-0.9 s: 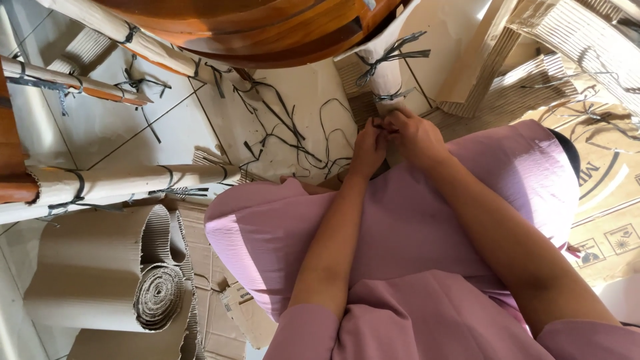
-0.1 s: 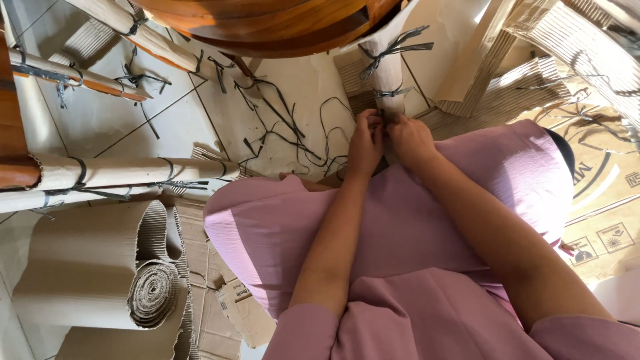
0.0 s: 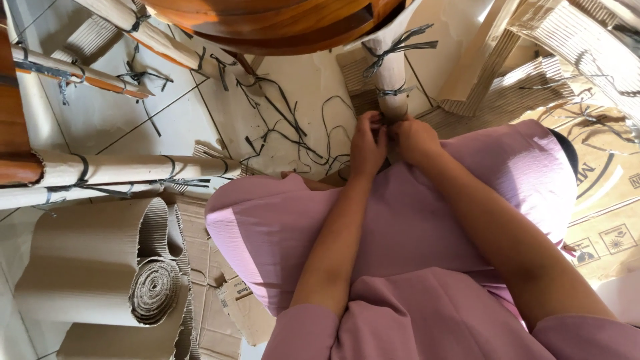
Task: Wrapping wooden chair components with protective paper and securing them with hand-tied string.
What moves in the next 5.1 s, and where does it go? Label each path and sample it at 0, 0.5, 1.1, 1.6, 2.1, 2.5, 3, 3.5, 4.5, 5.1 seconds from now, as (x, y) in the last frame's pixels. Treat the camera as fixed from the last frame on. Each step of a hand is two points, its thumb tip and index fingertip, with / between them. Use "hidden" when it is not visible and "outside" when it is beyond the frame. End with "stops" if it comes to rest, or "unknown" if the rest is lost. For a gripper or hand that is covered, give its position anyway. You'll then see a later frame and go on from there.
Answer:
short black tying string: (387, 123) (387, 135) (393, 124) (402, 118) (409, 123) (408, 123) (408, 122) (401, 121) stops
left hand: (383, 126)/(375, 112) (384, 133)/(387, 131) (370, 131)/(376, 132) (398, 118)/(394, 118) (406, 121)/(398, 121) (407, 122)/(398, 121) (404, 124)/(399, 120) (402, 123)/(397, 122) (397, 129)/(393, 122) (398, 125)/(392, 121)
right hand: (397, 139)/(395, 136) (396, 134)/(392, 134) (415, 106)/(416, 105) (411, 106)/(413, 105) (415, 145)/(411, 140) (415, 126)/(418, 125) (417, 122)/(412, 120) (405, 119)/(405, 117) (403, 120)/(398, 117) (403, 131)/(397, 123)

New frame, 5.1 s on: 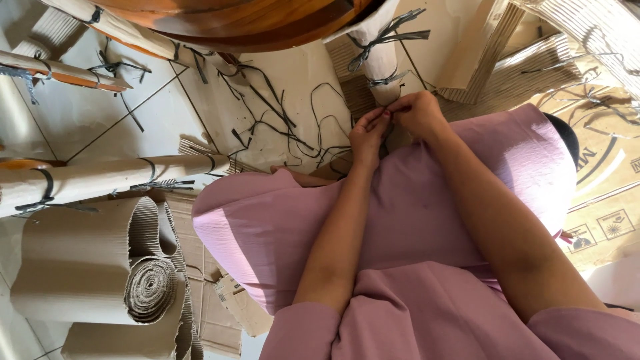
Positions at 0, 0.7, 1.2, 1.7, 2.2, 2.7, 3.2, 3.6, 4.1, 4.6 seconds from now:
short black tying string: (388, 112) (390, 111) (391, 114) (388, 109) (384, 107) (364, 135) (356, 133) (356, 133) hidden hidden
long black raffia string: (279, 111) (279, 111) (279, 111) (279, 111) (279, 111) (279, 111) (279, 111) (273, 95) (306, 101) (340, 149)
left hand: (389, 113)/(383, 108) (386, 111)/(384, 112) (382, 113)/(384, 117) (365, 109)/(367, 111) (365, 120)/(360, 113) (272, 160)/(277, 149) (323, 179)/(318, 171) (314, 168)/(314, 173) (304, 163)/(306, 163) (302, 165)/(300, 166)
right hand: (395, 119)/(388, 111) (398, 110)/(395, 106) (400, 101)/(401, 100) (407, 87)/(410, 90) (402, 79)/(408, 76) (366, 129)/(372, 125) (307, 128)/(311, 128) (277, 109)/(289, 107) (327, 121)/(331, 120) (367, 143)/(379, 152)

